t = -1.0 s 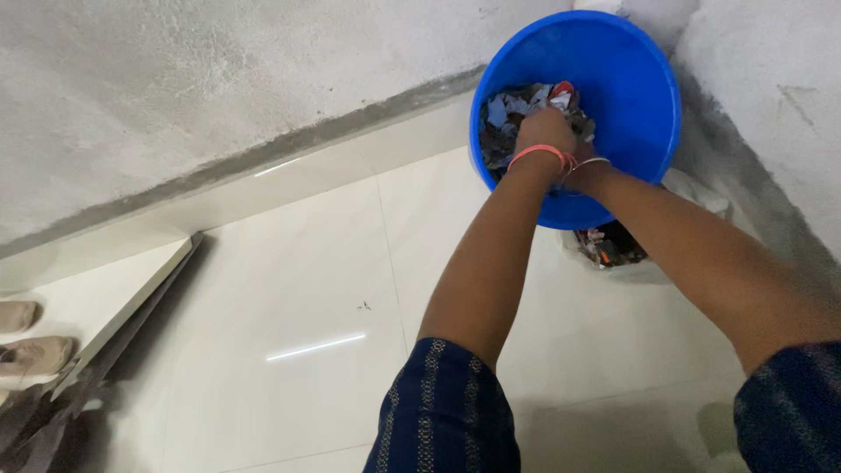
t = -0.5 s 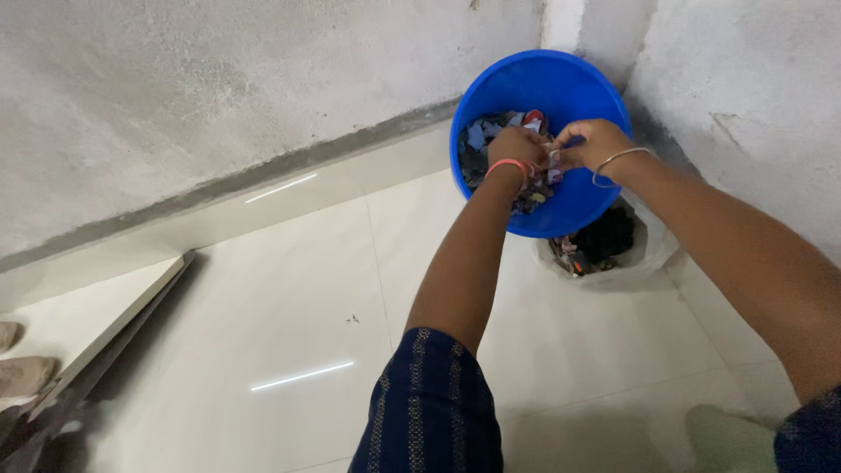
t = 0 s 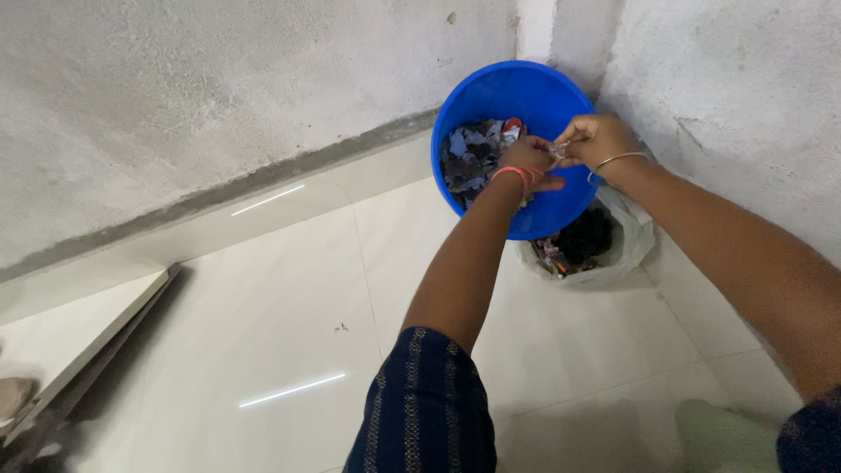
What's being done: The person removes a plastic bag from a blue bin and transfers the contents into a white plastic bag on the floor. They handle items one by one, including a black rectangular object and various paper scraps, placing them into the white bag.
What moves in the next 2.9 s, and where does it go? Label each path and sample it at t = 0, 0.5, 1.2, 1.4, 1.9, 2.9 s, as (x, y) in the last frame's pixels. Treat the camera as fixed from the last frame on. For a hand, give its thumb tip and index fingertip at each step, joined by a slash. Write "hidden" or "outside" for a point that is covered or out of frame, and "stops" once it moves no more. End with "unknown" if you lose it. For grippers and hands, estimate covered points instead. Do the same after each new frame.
pale paper scrap: (559, 151) (564, 189) (572, 239) stops
left hand: (553, 160)/(550, 153) (615, 203)/(595, 192) (533, 151)/(526, 143) (511, 146)/(501, 144) (493, 156)/(488, 160) (551, 180)/(538, 174)
right hand: (562, 150)/(557, 144) (616, 202)/(615, 184) (569, 127)/(564, 127) (518, 182)/(515, 177) (476, 202)/(471, 200) (562, 172)/(557, 171)

